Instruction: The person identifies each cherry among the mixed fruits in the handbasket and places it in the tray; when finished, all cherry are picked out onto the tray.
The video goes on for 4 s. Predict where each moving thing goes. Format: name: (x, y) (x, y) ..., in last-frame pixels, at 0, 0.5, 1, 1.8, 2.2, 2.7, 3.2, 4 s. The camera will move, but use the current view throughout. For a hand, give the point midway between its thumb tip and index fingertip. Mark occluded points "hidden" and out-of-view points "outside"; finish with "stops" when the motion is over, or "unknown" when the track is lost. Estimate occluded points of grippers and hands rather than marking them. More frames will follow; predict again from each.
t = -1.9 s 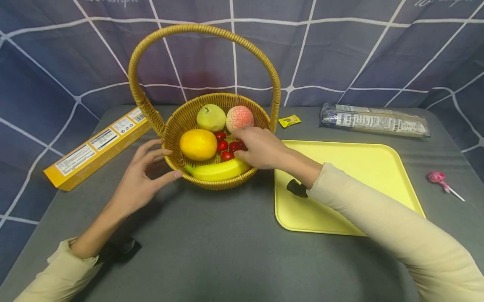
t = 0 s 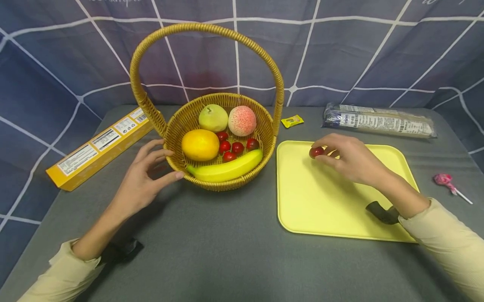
red cherry: (316, 153) (319, 157) (323, 163) stops
red cherry: (253, 144) (253, 144) (253, 144) (253, 144) (249, 145) (245, 146) (241, 146) (237, 146)
right hand: (314, 156) (317, 160) (303, 157) (238, 146) (231, 149) stops

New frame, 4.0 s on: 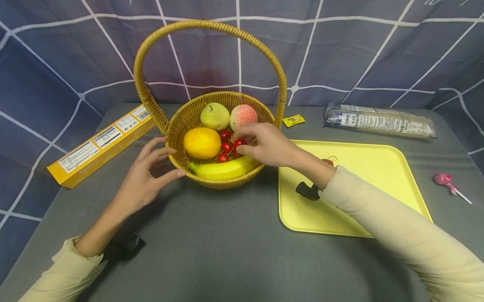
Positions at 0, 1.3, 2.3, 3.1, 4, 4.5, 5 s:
red cherry: (240, 144) (329, 155) (344, 164) stops
right hand: (233, 147) (326, 160) (343, 158) (268, 162) (232, 150) (231, 153) (229, 148)

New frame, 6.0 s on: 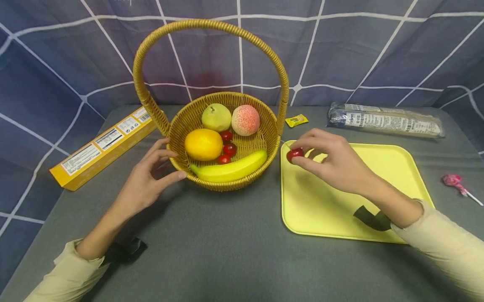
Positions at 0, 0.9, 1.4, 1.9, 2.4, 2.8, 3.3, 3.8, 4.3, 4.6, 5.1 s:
red cherry: (295, 155) (363, 165) (366, 168) stops
red cherry: (230, 149) (230, 149) (230, 149) (230, 149) (230, 149) (230, 149) (228, 149) (230, 151) (230, 148) (234, 147) (258, 148)
right hand: (291, 158) (361, 162) (364, 157) (310, 164) (243, 155) (228, 146) (227, 149) (228, 150) (225, 147) (228, 148) (253, 150)

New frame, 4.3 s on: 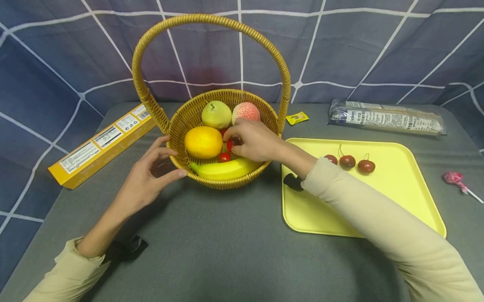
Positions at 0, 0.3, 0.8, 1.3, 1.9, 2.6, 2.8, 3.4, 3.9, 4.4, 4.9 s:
red cherry: (231, 146) (234, 145) (260, 147) (308, 153) (328, 175) (326, 177) stops
right hand: (226, 146) (229, 146) (254, 149) (305, 159) (326, 178) (326, 178) (321, 172) (247, 158) (222, 147) stops

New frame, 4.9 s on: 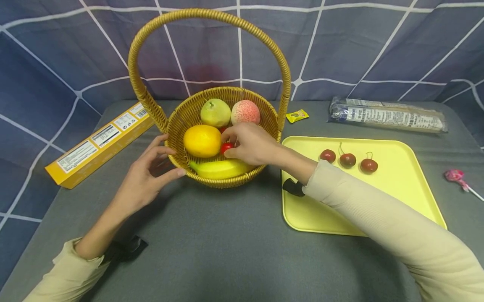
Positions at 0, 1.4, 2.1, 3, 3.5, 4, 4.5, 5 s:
red cherry: (227, 148) (325, 165) (344, 179) hidden hidden hidden hidden hidden
red cherry: (225, 133) (225, 133) (225, 133) (225, 133) (225, 133) (226, 133) (228, 141) (228, 145)
right hand: (221, 149) (323, 169) (346, 182) (294, 160) (225, 140) (219, 141) (226, 148) (225, 147)

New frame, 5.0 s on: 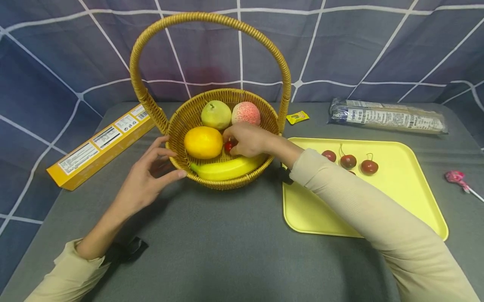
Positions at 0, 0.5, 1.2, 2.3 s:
red cherry: (229, 147) (237, 142) (304, 159) (366, 176)
right hand: (226, 148) (233, 145) (300, 162) (367, 177)

